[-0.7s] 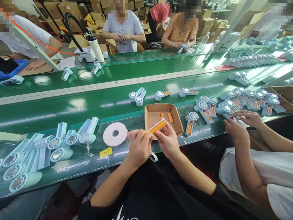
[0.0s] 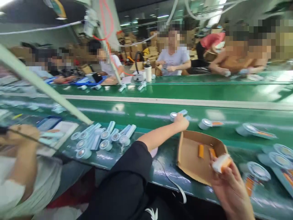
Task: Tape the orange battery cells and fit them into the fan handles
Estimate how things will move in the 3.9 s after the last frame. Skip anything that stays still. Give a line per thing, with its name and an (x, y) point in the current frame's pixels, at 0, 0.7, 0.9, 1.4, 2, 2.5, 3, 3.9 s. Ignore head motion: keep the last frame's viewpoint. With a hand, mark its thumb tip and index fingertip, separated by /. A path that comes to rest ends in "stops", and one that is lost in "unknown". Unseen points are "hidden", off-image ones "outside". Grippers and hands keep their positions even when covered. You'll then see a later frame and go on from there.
white tape roll: (154, 152) (154, 152) (154, 152) (154, 152) (154, 152) (155, 146) (148, 139) (164, 149)
orange battery cell: (223, 163) (164, 119) (164, 120) (167, 122) (170, 125) (174, 125) stops
orange battery cell: (201, 151) (201, 151) (201, 151) (201, 151) (201, 151) (201, 151) (196, 152) (184, 154)
light blue handheld fan: (164, 121) (158, 121) (160, 121) (161, 120) (166, 124) (169, 122) stops
right hand: (222, 164)/(220, 157) (162, 122)/(161, 116) (163, 124)/(160, 120) (160, 126)/(159, 123) (169, 126)/(172, 129) (177, 164)/(172, 151) (189, 153)/(192, 152) (180, 161)/(177, 146)

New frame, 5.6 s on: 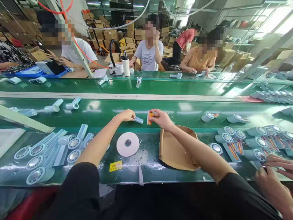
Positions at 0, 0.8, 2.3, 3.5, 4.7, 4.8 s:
white tape roll: (128, 144) (128, 144) (126, 142) (146, 153) (137, 151) (137, 151)
orange battery cell: (187, 145) (187, 145) (187, 145) (171, 152) (192, 139) (191, 144)
light blue handheld fan: hidden (137, 117) (161, 126) stops
right hand: (148, 119)/(148, 114) (139, 122)/(138, 121) (157, 183)/(158, 185) (170, 156)/(167, 143) (196, 139)/(199, 130) (191, 147)/(194, 137)

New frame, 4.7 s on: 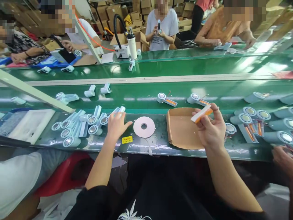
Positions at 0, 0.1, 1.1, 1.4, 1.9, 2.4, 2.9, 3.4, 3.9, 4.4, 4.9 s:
orange battery cell: (202, 114) (200, 119) (201, 136) (202, 140) (194, 122) (166, 96) (165, 100) (171, 100) (177, 100) (184, 99) (184, 99)
light blue handheld fan: (119, 114) (119, 114) (122, 130) (119, 127) (158, 93) (159, 97) (158, 97) (159, 95) (163, 91) stops
light blue handheld fan: (90, 91) (90, 91) (90, 91) (90, 91) (90, 91) (90, 91) (90, 91) (90, 91) (101, 85) (102, 89) (105, 130)
light blue handheld fan: (106, 89) (106, 89) (106, 89) (106, 89) (106, 89) (106, 89) (106, 89) (106, 89) (106, 89) (117, 89) (111, 124)
left hand: (132, 124)/(129, 116) (125, 118)/(121, 114) (122, 133)/(123, 130) (120, 132)/(119, 127) (150, 99)/(152, 101) (156, 102)/(156, 102) (162, 98)/(161, 96) (166, 95)/(164, 93) (114, 90)/(110, 89) (115, 102)/(113, 97) (111, 133)/(111, 133)
right hand: (206, 113)/(211, 104) (199, 120)/(205, 113) (198, 135)/(204, 131) (200, 139)/(205, 134) (193, 123)/(199, 117) (165, 97)/(163, 93) (164, 101)/(162, 99) (163, 103)/(162, 102) (142, 91)/(142, 88) (125, 99)/(123, 91) (114, 139)/(113, 132)

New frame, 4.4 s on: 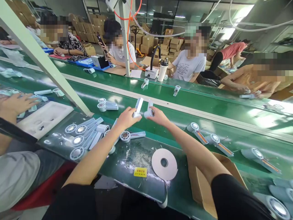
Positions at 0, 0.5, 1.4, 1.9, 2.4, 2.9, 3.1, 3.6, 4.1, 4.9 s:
small cardboard tray: (214, 180) (214, 180) (214, 180) (214, 180) (217, 175) outside outside outside hidden hidden
light blue handheld fan: (137, 109) (124, 152) (114, 160) (114, 160) hidden hidden hidden hidden hidden hidden
light blue handheld fan: (149, 111) (132, 147) (127, 153) (127, 153) hidden hidden hidden hidden hidden hidden
pair of light blue fans: (107, 105) (107, 105) (133, 126) (147, 137) (146, 147) (146, 147) (146, 147) (146, 147) (146, 147) hidden
left hand: (139, 120)/(136, 114) (126, 157)/(124, 154) unknown
right hand: (148, 120)/(148, 111) (126, 165)/(127, 155) (218, 173)/(213, 169) (224, 214)/(215, 201) (224, 212)/(212, 206) outside outside unknown

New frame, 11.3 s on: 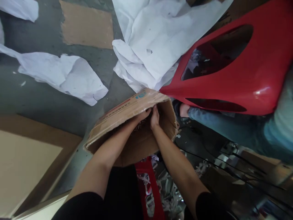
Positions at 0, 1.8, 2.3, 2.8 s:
left hand: (150, 108)/(151, 101) (185, 155)/(187, 153) (143, 109)/(142, 100) (143, 112)/(139, 105)

